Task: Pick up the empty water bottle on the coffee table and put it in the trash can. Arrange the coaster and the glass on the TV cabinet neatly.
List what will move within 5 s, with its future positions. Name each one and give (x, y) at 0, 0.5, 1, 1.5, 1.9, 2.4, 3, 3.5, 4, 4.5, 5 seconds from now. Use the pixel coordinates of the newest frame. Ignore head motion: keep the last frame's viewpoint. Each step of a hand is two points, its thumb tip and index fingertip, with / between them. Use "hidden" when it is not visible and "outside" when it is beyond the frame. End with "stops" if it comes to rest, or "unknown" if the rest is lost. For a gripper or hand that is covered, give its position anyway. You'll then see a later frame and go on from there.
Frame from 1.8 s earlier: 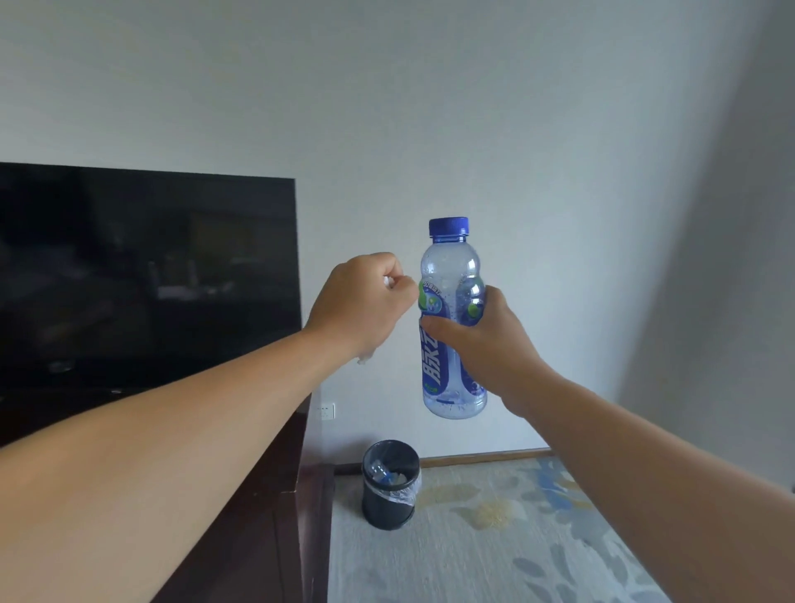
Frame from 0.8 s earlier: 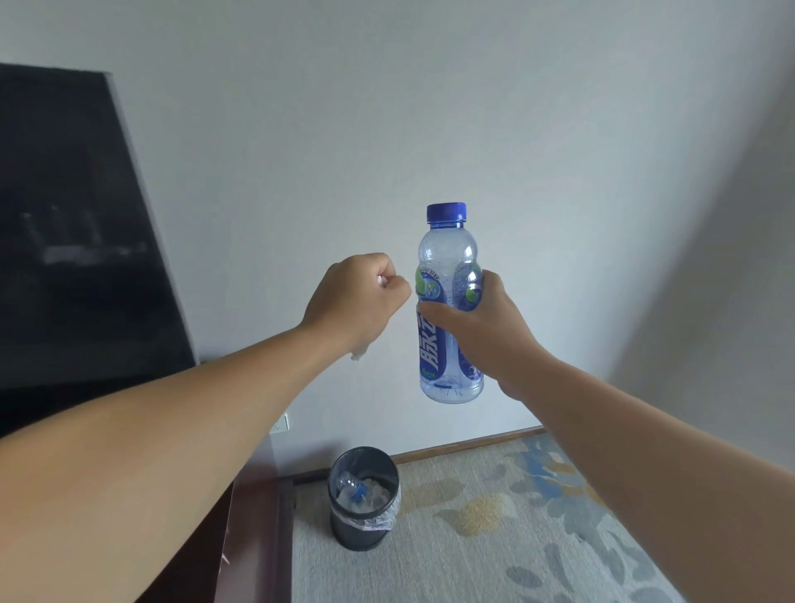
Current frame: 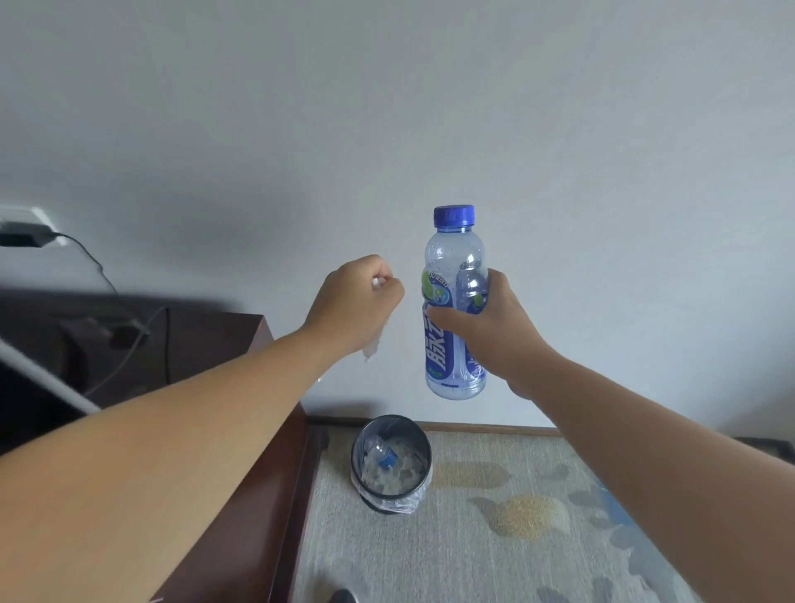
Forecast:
plastic bottle with blue cap and blue label: (455, 303) (437, 345) (416, 411) (402, 446) (382, 467) stops
crumpled white tissue: (374, 326) (378, 351) (379, 413) (384, 454) hidden hidden hidden hidden hidden hidden hidden
left hand: (389, 279)/(389, 294) (384, 322)/(387, 328) (376, 398)/(378, 395) (380, 439)/(374, 430) (376, 433)/(373, 424) (393, 397)/(385, 380) (370, 362)/(354, 326) outside/(9, 537) unknown
right hand: (427, 306)/(460, 280) (414, 342)/(436, 317) (406, 406)/(419, 382) (399, 452)/(406, 421) (401, 434)/(407, 413) (414, 395)/(413, 378) (412, 355)/(406, 318) outside/(201, 460) unknown

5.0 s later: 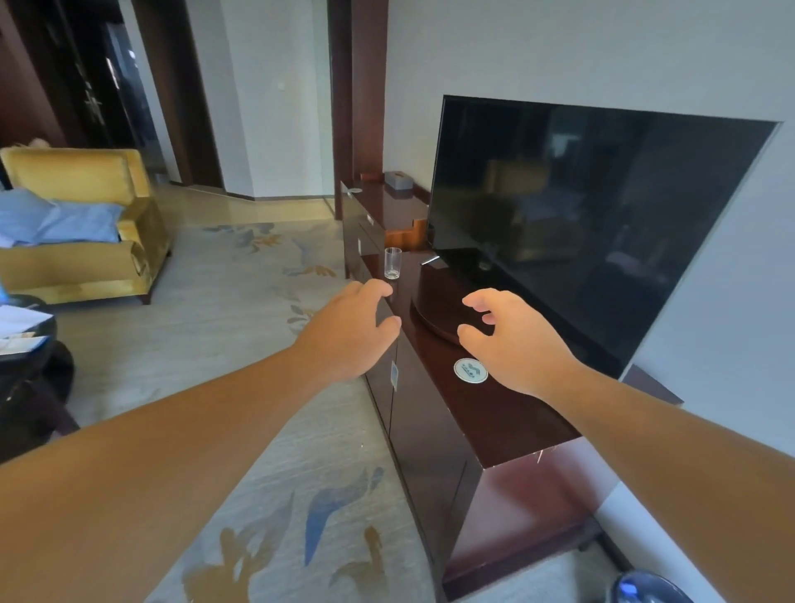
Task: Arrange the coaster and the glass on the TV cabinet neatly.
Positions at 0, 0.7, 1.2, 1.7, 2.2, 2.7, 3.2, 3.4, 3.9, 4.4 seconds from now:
round white coaster with green logo: (471, 370) (471, 370) (471, 370) (471, 370) (467, 369) (467, 373) (460, 324) (451, 286) (410, 237) (389, 222)
left hand: (399, 311)/(391, 284) (441, 282)/(435, 267) (445, 298)/(444, 290) (449, 319)/(450, 314) (451, 339)/(452, 334) (450, 343)/(451, 339) (444, 300)/(444, 295) (432, 274)/(431, 268) (389, 230)/(389, 223) (369, 213)/(372, 209)
right hand: (460, 320)/(462, 291) (480, 295)/(482, 280) (469, 309)/(473, 300) (465, 339)/(473, 332) (462, 369)/(475, 358) (466, 373)/(477, 361) (466, 315)/(463, 313) (455, 279)/(452, 276) (412, 230)/(409, 226) (392, 215)/(390, 212)

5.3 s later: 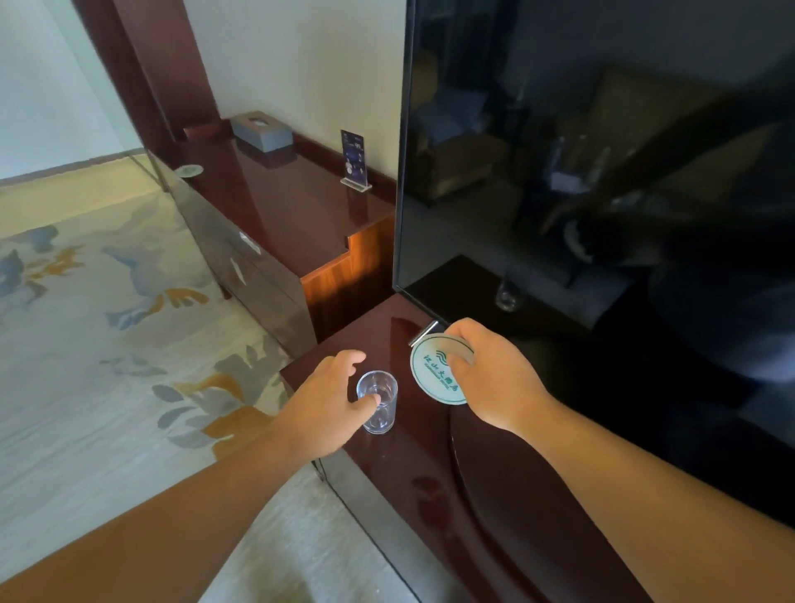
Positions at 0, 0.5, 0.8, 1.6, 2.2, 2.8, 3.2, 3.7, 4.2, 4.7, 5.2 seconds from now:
round white coaster with green logo: (445, 368) (440, 384) (444, 398) (414, 353) (224, 230) (99, 168) (135, 127) (164, 111) (193, 107) (253, 123) (268, 138)
clear drinking glass: (378, 402) (378, 402) (378, 399) (345, 363) (165, 250) (55, 193) (92, 147) (132, 125) (166, 114) (226, 135) (246, 164)
left hand: (376, 390)/(363, 349) (374, 423)/(366, 362) (386, 423)/(380, 376) (355, 382)/(347, 345) (178, 259)/(157, 227) (64, 195)/(46, 169) (104, 148)/(87, 125) (138, 126)/(127, 108) (166, 114)/(163, 99) (221, 135)/(230, 126) (236, 166)/(250, 155)
right hand: (451, 350)/(443, 338) (455, 371)/(448, 359) (458, 386)/(452, 374) (425, 340)/(420, 325) (243, 215)/(233, 207) (119, 160)/(110, 147) (149, 124)/(140, 112) (178, 107)/(173, 101) (206, 103)/(203, 100) (264, 120)/(261, 117) (276, 135)/(276, 133)

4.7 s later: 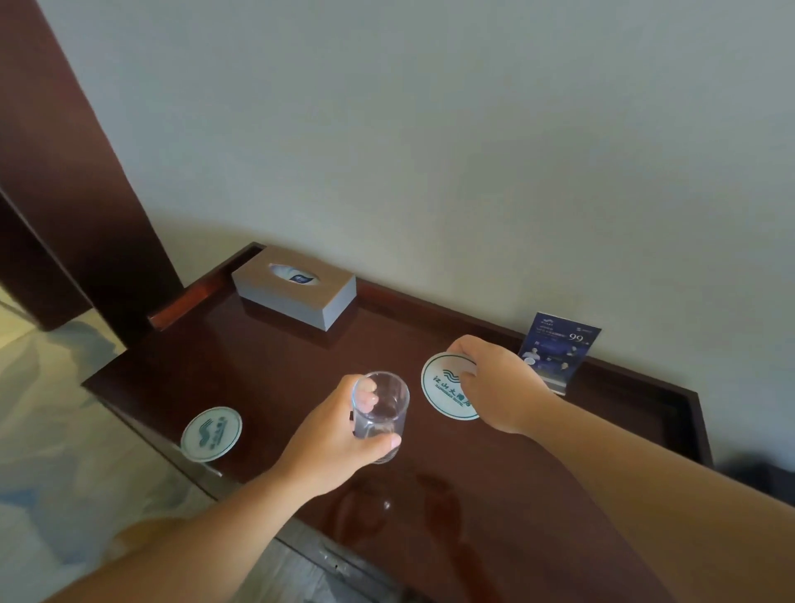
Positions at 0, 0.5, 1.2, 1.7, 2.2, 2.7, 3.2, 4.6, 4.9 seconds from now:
round white coaster with green logo: (455, 385) (450, 385) (446, 376) (456, 356) (463, 352) stops
clear drinking glass: (380, 415) (390, 429) (388, 438) stops
left hand: (397, 439)/(380, 388) (394, 456)/(397, 411) (365, 403)/(383, 383) (432, 339)/(438, 345) (440, 339)/(449, 339) (448, 360)/(455, 346) (452, 356)/(456, 343) (329, 315)/(335, 289) (247, 327)/(259, 300)
right hand: (472, 369)/(447, 356) (464, 371)/(445, 358) (464, 367)/(452, 347) (474, 343)/(463, 321) (479, 360)/(486, 347) (479, 358)/(482, 351) (478, 355)/(485, 348) (369, 293)/(370, 281) (286, 308)/(292, 294)

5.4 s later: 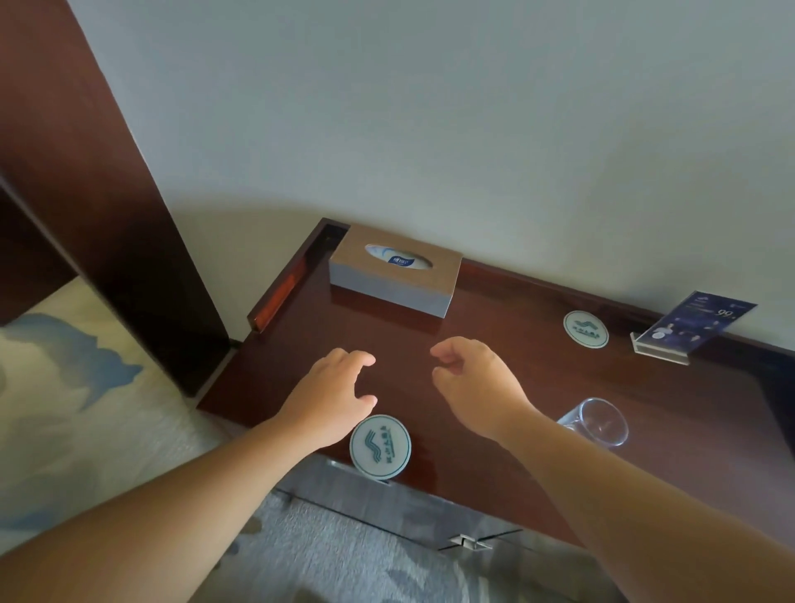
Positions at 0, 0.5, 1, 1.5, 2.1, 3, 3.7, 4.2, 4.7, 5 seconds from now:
round white coaster with green logo: (380, 448) (380, 448) (384, 447) (384, 450) (409, 376) (546, 297) (527, 310) stops
left hand: (377, 387)/(375, 351) (376, 461)/(368, 411) (382, 490)/(376, 424) (379, 482)/(384, 421) (400, 411)/(386, 343) (524, 312)/(527, 267) (519, 316)/(519, 288) (512, 313)/(512, 295) (526, 320)/(522, 289) (547, 339)/(548, 303)
right hand: (438, 365)/(430, 347) (427, 432)/(420, 411) (405, 431)/(406, 411) (415, 436)/(406, 434) (439, 382)/(428, 350) (587, 300)/(573, 285) (544, 317)/(543, 309) (536, 315)/(540, 308) (567, 312)/(564, 306) (620, 347)/(617, 337)

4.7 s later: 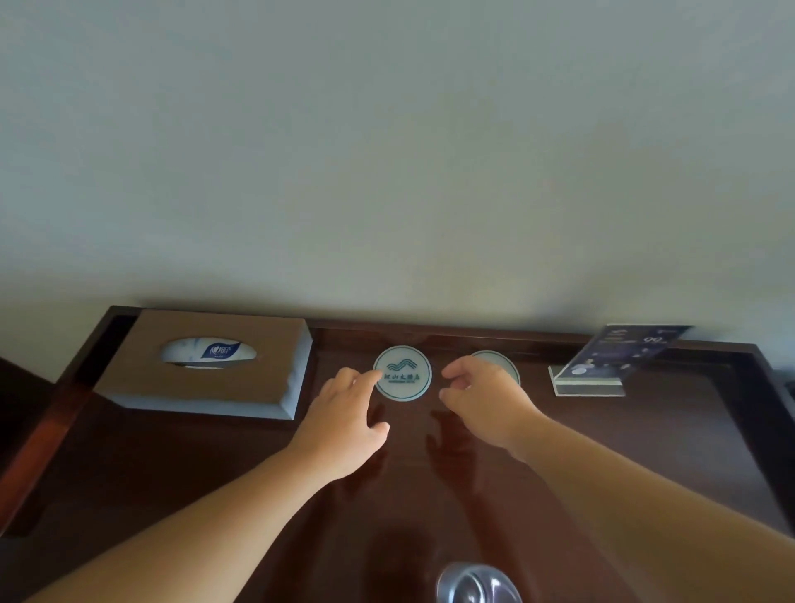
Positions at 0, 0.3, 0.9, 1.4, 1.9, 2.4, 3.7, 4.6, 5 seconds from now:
clear drinking glass: (477, 588) (477, 588) outside (487, 599) (530, 469) (499, 391) (501, 357) stops
left hand: (388, 413)/(382, 360) (402, 462)/(401, 397) outside/(373, 539) outside/(349, 562) outside/(382, 511) (414, 438)/(413, 378) (446, 399)/(439, 349) (461, 401)/(453, 349) (521, 378)/(515, 314)
right hand: (442, 388)/(442, 372) (504, 458)/(500, 436) outside/(505, 569) outside/(495, 569) (504, 501)/(539, 432) (477, 403)/(512, 358) (483, 369)/(507, 331) (499, 368)/(532, 312) (602, 333)/(610, 293)

